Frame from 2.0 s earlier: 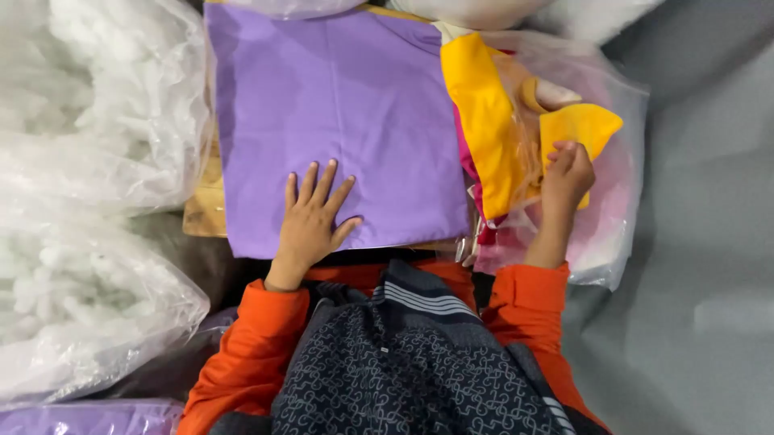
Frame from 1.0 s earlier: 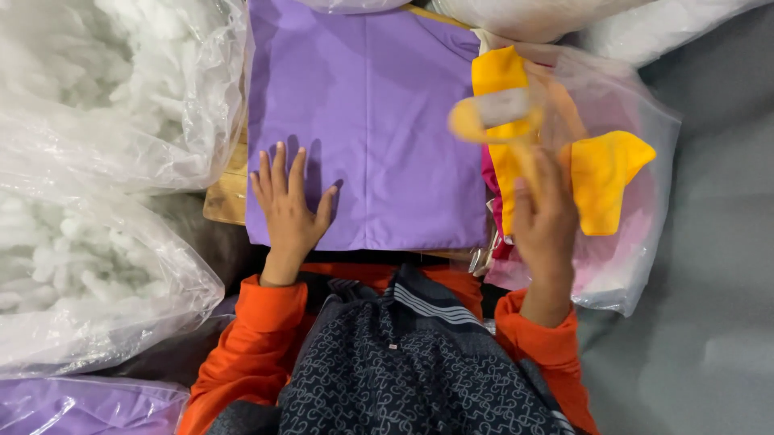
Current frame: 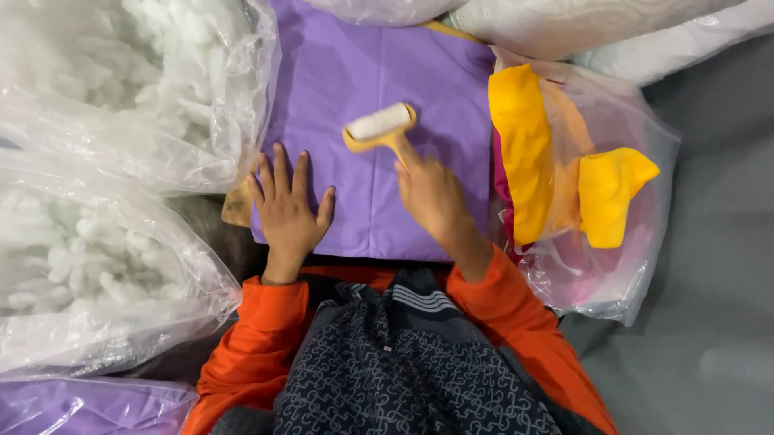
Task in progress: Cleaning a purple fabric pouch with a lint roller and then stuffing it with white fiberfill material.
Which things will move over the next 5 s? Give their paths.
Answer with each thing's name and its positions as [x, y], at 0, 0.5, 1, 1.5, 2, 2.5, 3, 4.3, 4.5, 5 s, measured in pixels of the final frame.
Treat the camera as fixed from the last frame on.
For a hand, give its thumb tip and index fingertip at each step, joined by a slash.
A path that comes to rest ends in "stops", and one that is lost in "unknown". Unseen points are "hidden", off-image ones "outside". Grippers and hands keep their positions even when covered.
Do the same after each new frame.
yellow-handled lint roller: [388, 137] [380, 144] [359, 112] [381, 172] [413, 193] [403, 70] [469, 212] [467, 51] [468, 80] [466, 194]
left hand: [333, 189]/[303, 154] [330, 190]/[304, 158] [324, 184]/[297, 152] [307, 190]/[290, 158] [373, 191]/[368, 138] [396, 174]/[380, 134] [393, 175]/[382, 136] [401, 176]/[385, 136] [386, 176]/[385, 149] [293, 215]/[217, 218]
right hand: [399, 168]/[393, 133] [391, 168]/[386, 141] [368, 137]/[362, 111] [397, 196]/[385, 167] [429, 221]/[418, 191] [412, 91]/[414, 64] [481, 235]/[473, 210] [476, 60]/[483, 50] [474, 91]/[485, 78] [477, 230]/[491, 233]

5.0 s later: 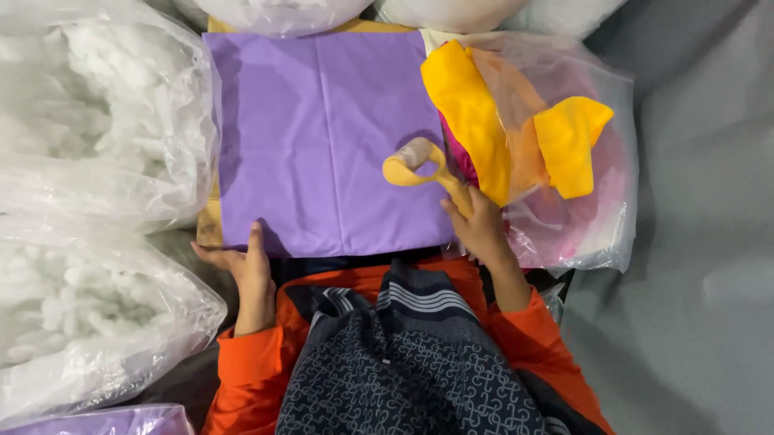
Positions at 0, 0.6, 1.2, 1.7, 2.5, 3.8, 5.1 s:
purple fabric pouch: [331, 145] [341, 208] [335, 184] [325, 153] [335, 129] [328, 135] [328, 135]
yellow-handled lint roller: [426, 170] [524, 142] [400, 41] [386, 88] [396, 130] [335, 127] [279, 89]
left hand: [268, 225]/[197, 242] [169, 279]/[167, 257] [243, 80]/[241, 58] [301, 127]/[272, 80] [364, 170]/[341, 124] [283, 183]/[247, 149] [267, 181]/[246, 153]
right hand: [443, 202]/[458, 202] [501, 195]/[524, 198] [406, 93]/[411, 92] [398, 131]/[393, 108] [411, 164]/[411, 131] [355, 141]/[343, 113] [300, 104]/[285, 78]

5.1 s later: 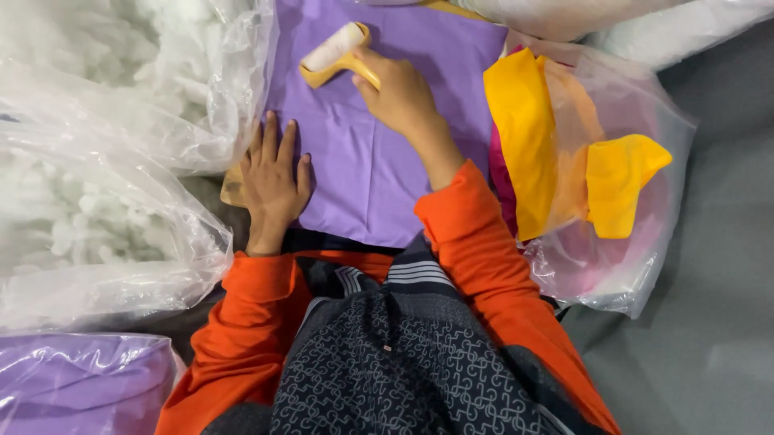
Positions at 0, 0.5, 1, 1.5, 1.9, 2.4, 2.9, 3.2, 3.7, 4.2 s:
yellow-handled lint roller: [343, 62] [454, 207] [363, 158] [462, 123] [425, 48] [486, 150] [477, 86] [519, 208] [469, 18] [562, 149]
left hand: [308, 156]/[292, 122] [310, 154]/[296, 119] [300, 163]/[305, 126] [397, 168]/[385, 126] [398, 166]/[387, 124] [438, 248]/[442, 176] [411, 190]/[407, 143] [401, 163]/[392, 116] [402, 166]/[393, 122] [396, 48]/[397, 7]
right hand: [362, 83]/[352, 51] [480, 229]/[465, 201] [377, 183]/[358, 155] [475, 153]/[469, 125] [430, 70]/[434, 45] [492, 176]/[491, 151] [479, 107]/[481, 84] [521, 235]/[521, 211] [469, 42]/[475, 15] [574, 191]/[578, 159]

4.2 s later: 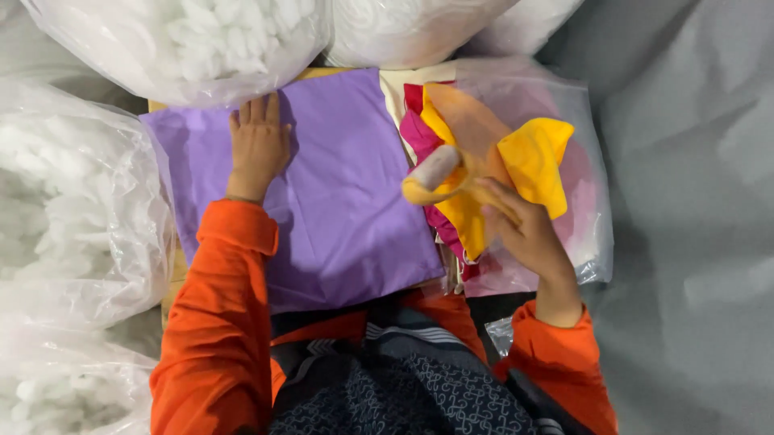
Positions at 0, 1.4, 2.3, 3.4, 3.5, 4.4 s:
purple fabric pouch: [302, 193] [327, 266] [303, 202] [294, 222] [302, 222] [317, 236]
yellow-handled lint roller: [450, 181] [500, 147] stops
left hand: [288, 129]/[274, 96] [381, 267]/[367, 262] [27, 256]/outside [151, 246]/[166, 206] [188, 258]/[205, 218] [192, 282]/[200, 244]
right hand: [481, 209]/[474, 179] [382, 270]/[378, 266] [513, 129]/[523, 124] [406, 220]/[410, 220] [420, 202]/[425, 212] [461, 203]/[436, 177]

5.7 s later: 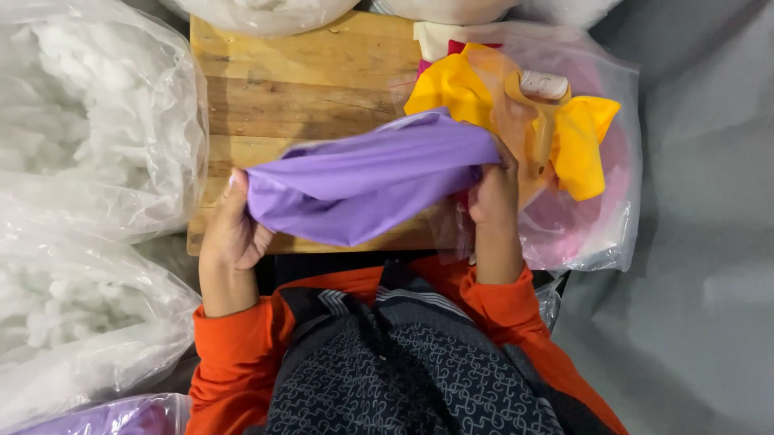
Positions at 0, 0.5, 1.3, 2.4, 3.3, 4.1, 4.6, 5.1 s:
purple fabric pouch: [363, 179] [346, 172] [341, 164] [347, 178] [330, 188] [336, 150] [324, 170] [324, 169]
left hand: [242, 172]/[271, 162] [232, 173]/[201, 116] [224, 158]/[220, 152] [299, 221]/[301, 164] [307, 185]/[310, 185] [323, 194]/[312, 149] [307, 200]/[303, 200] [283, 191]/[268, 177]
right hand: [478, 143]/[482, 124] [450, 163]/[450, 131] [423, 182]/[448, 119] [395, 163]/[396, 167] [373, 200]/[363, 179] [373, 190]/[375, 147] [372, 209]/[373, 151] [369, 205]/[374, 154]

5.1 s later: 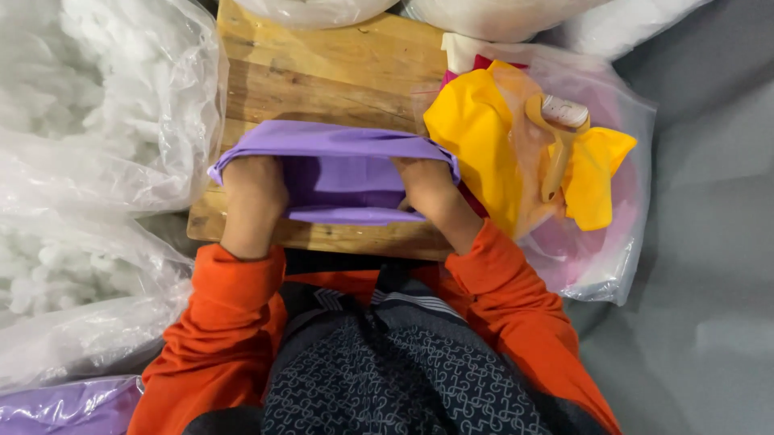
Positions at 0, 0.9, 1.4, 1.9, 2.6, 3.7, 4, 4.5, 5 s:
purple fabric pouch: [339, 172] [344, 160] [333, 153] [341, 166] [341, 166] [341, 166] [341, 166] [345, 173] [346, 172]
handful of white fiberfill: hidden hidden outside [337, 8] [357, 158] [347, 168] [332, 170] [338, 173] [341, 172]
left hand: [295, 188]/[282, 173] [339, 160]/[338, 119] [352, 159]/[338, 160] [351, 152]/[309, 52] [313, 200]/[321, 169] [339, 197]/[348, 173] [284, 148]/[257, 117] [269, 144]/[266, 141] [249, 132]/[243, 131]
right hand: [381, 214]/[392, 164] [360, 47]/outside outside unknown

